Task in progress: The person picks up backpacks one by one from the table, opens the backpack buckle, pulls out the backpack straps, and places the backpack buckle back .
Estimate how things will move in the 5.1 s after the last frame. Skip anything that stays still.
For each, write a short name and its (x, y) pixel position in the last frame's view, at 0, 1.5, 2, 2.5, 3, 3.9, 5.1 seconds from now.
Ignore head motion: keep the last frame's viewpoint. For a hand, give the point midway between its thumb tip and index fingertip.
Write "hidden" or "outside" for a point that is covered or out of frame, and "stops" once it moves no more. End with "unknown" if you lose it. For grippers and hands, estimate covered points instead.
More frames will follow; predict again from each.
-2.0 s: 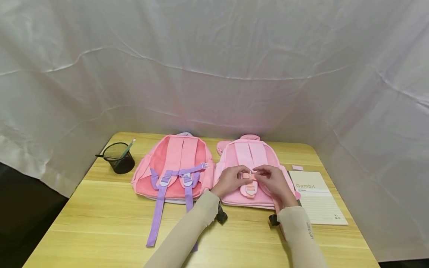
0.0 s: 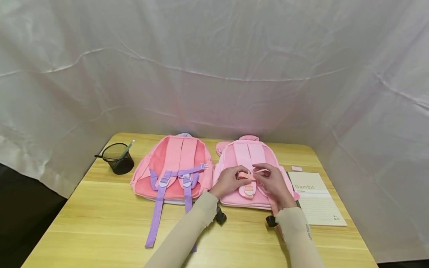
pink backpack strap with buckle: (249, 176) (250, 174) (253, 174) (254, 173) (256, 171) stops
left hand: (252, 177) (252, 181) (252, 181) (252, 182) (252, 181) (252, 180) (254, 168)
right hand: (255, 170) (256, 176) (256, 179) (257, 175) (260, 172) (261, 166) (257, 165)

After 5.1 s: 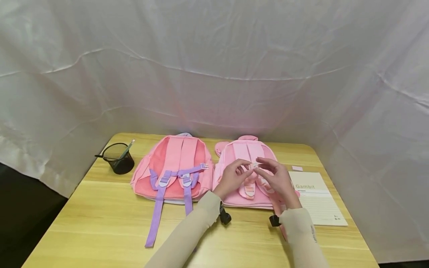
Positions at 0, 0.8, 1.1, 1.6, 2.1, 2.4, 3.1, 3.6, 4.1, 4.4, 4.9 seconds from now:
left hand: (254, 168) (252, 172) (253, 174) (252, 174) (252, 174) (252, 174) (252, 173) (253, 175) (251, 176) (251, 176) (253, 173)

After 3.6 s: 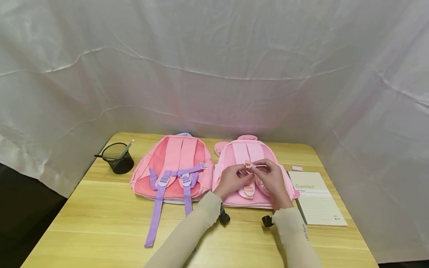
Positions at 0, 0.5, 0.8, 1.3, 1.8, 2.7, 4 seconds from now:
pink backpack strap with buckle: (249, 167) (251, 168) (253, 166) (253, 165) (258, 165) (269, 172) (270, 177)
right hand: (253, 165) (255, 163) (258, 160) (259, 158) (263, 157) (285, 163) (286, 174)

